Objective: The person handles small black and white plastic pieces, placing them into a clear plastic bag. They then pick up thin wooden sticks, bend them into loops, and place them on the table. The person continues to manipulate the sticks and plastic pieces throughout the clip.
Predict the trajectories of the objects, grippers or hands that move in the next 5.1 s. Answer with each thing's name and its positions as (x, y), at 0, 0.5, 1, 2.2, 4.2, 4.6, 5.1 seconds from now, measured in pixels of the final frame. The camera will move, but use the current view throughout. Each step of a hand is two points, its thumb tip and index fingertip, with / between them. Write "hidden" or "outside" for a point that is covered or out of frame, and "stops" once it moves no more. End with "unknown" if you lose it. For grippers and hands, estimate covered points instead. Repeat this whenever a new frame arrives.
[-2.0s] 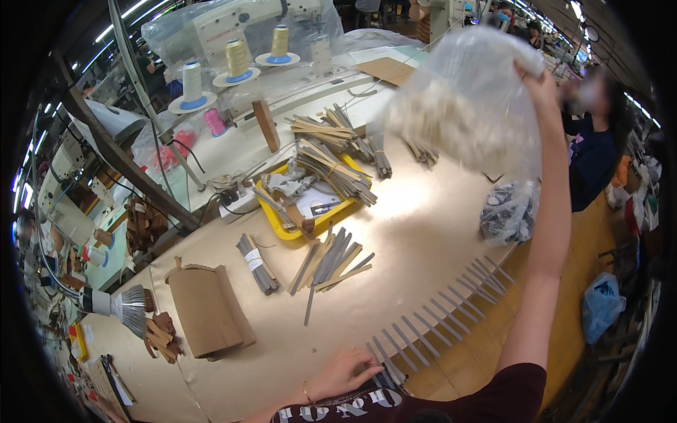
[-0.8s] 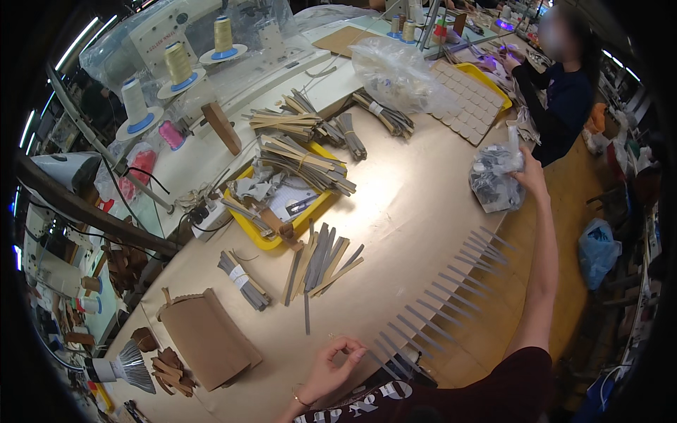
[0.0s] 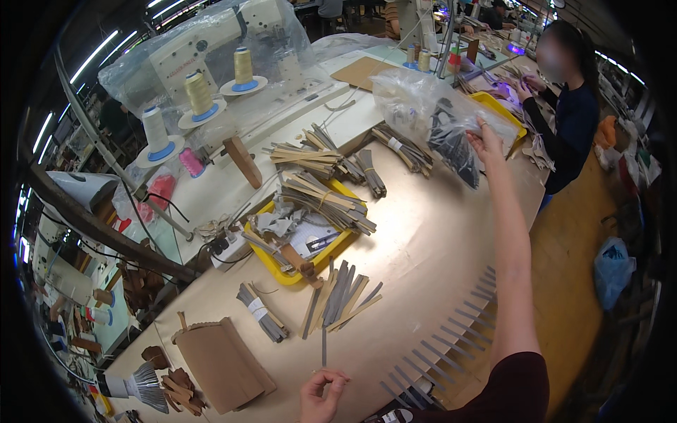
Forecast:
clear bag of black pieces: (457, 143) (456, 157) stops
thin grey and tan strip: hidden (356, 311) (356, 311) (340, 381) hidden hidden hidden
small bunch of grey and tan strips: hidden hidden hidden hidden (329, 326) (385, 269) (336, 325)
left hand: (341, 379)/(343, 380) outside outside (319, 406)/(310, 395) (324, 406)/(322, 400) (338, 381)/(331, 370) (343, 401)/(339, 392)
right hand: (474, 117)/(475, 123) (468, 173)/(479, 164) (373, 306)/(371, 288) (352, 372)/(345, 377) (330, 311)/(316, 306) (370, 244)/(371, 244) (330, 300)/(331, 297)

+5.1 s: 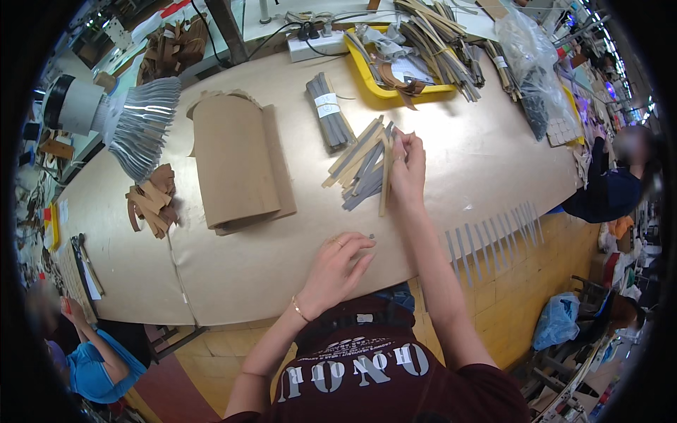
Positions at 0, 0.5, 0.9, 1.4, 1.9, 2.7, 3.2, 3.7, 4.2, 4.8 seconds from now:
thin grey and tan strip: hidden (418, 199) (397, 206) (329, 210) (351, 205) (349, 220) (350, 219) (344, 217) (352, 218) (352, 231)
left hand: (368, 256)/(369, 243) (382, 249)/(381, 228) (368, 253)/(369, 244) (320, 230)/(317, 222) (340, 241)/(340, 229) (335, 245)/(337, 233) (333, 246)/(333, 235) (331, 244)/(334, 231) (334, 243)/(337, 231) (339, 242)/(339, 231)
right hand: (399, 139)/(398, 138) (467, 166)/(442, 163) (439, 162)/(411, 163) (380, 219)/(412, 183) (361, 238)/(356, 225) (355, 242)/(350, 236) (353, 242)/(350, 235) (349, 240)/(347, 233) (352, 241)/(351, 235) (358, 241)/(359, 234)

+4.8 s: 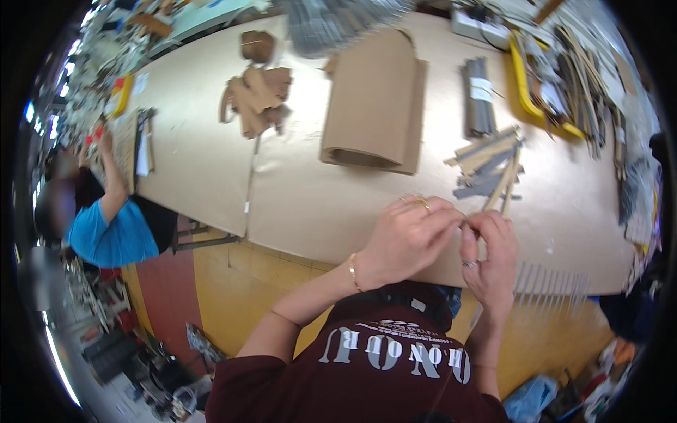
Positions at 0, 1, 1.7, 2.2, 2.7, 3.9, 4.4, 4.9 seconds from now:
thin grey and tan strip: (465, 220) (482, 272) (446, 246) (448, 246) (519, 255) (564, 299) hidden hidden
curled tan backing strip: hidden (452, 236) (422, 214) (425, 213) (428, 212) (428, 212) (428, 212) (418, 214)
left hand: (450, 224)/(456, 214) (435, 228)/(437, 231) (400, 221)/(414, 199) (434, 236)/(431, 233) (451, 248)/(454, 240) (427, 249)/(432, 244) (401, 241)/(405, 220) (395, 235)/(393, 215)
right hand: (465, 232)/(468, 226) (491, 295)/(502, 286) (449, 258)/(471, 202) (456, 264)/(476, 219) (522, 272)/(522, 266) (563, 286)/(566, 306) (438, 226)/(454, 209) (414, 224)/(419, 205)

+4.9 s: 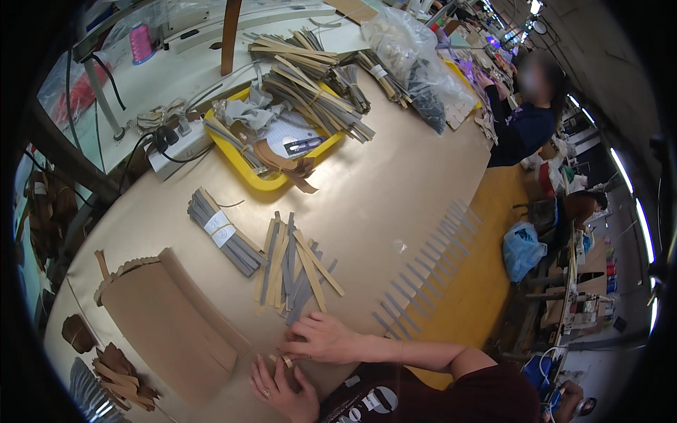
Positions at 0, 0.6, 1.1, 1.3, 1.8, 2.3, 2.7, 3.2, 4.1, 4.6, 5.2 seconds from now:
thin grey and tan strip: hidden hidden hidden hidden hidden hidden (289, 334) (254, 326) (293, 283) (292, 293) (319, 276)
curled tan backing strip: (287, 361) (345, 380) stops
left hand: (293, 370)/(276, 361) (295, 367)/(285, 367) (289, 372)/(263, 370) (289, 366)/(259, 365) (306, 346)/(288, 341) (298, 330)/(289, 320) (238, 359)/(230, 360) (298, 353)/(295, 351) (310, 335)/(293, 325) (306, 339)/(297, 326) (206, 420)/(203, 407)
right hand: (294, 356)/(280, 344) (298, 331)/(295, 321) (312, 304)/(305, 295) (306, 299)/(299, 292) (297, 254)/(296, 245) (290, 301)/(285, 291) (285, 304)/(280, 290) (304, 357)/(297, 345) (304, 288)/(300, 282) (306, 301)/(301, 289) (324, 300)/(315, 287)

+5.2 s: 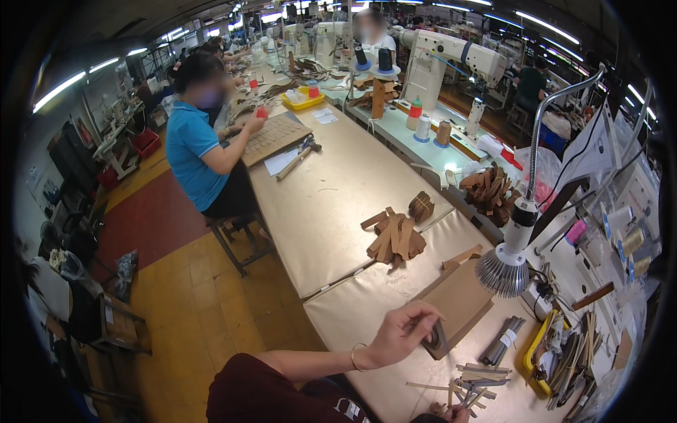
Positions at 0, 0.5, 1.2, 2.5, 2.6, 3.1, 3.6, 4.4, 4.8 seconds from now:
thin grey and tan strip: hidden hidden hidden (460, 403) (461, 402) (447, 403) (442, 417) (489, 415) (489, 415)
thin grey and tan strip: hidden hidden hidden (473, 405) (473, 405) (473, 405) (473, 405) (458, 391) (449, 408)
curled tan backing strip: (437, 317) (434, 399) (448, 374) stops
left hand: (431, 318)/(440, 319) (439, 396)/(449, 394) (412, 421)/outside (403, 408)/(421, 397) (403, 403)/(419, 393) (432, 402)/(447, 392) (426, 405)/(440, 403) (418, 399)/(427, 396) (435, 401)/(447, 394)
right hand: (449, 408)/(457, 401) (457, 411)/(482, 404) outside outside (468, 413)/(471, 417) (460, 417)/(464, 415) (448, 416)/(452, 415) (456, 396)/(465, 394) (444, 410)/(446, 407)

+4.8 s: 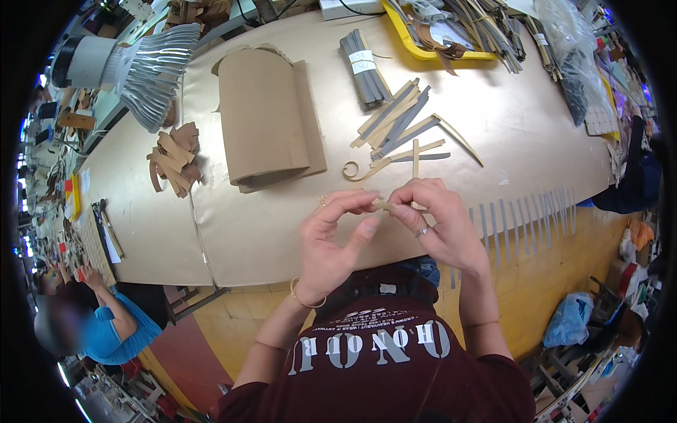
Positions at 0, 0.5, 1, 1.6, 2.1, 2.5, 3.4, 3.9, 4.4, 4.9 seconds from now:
thin grey and tan strip: (397, 206) (370, 175) (364, 170) (382, 185) (194, 225) (341, 221) (580, 212) (576, 210) (584, 210) (584, 210)
curled tan backing strip: hidden hidden hidden (392, 207) (385, 208) (354, 203) stops
left hand: (373, 219)/(372, 199) (370, 221)/(379, 207) (373, 223)/(384, 204) (376, 226)/(382, 205) (144, 270)/(150, 246) (304, 237)/(305, 230) (373, 245)/(374, 222) (376, 245)/(376, 225) (379, 244)/(381, 230) (415, 240)/(421, 211)
right hand: (396, 212)/(396, 206) (393, 230)/(397, 216) (399, 221)/(398, 213) (394, 218)/(396, 209) (387, 212)/(390, 206) (387, 201)/(387, 180) (580, 201)/(575, 208) (574, 193)/(579, 213) (449, 158)/(459, 143) (430, 155)/(441, 145)

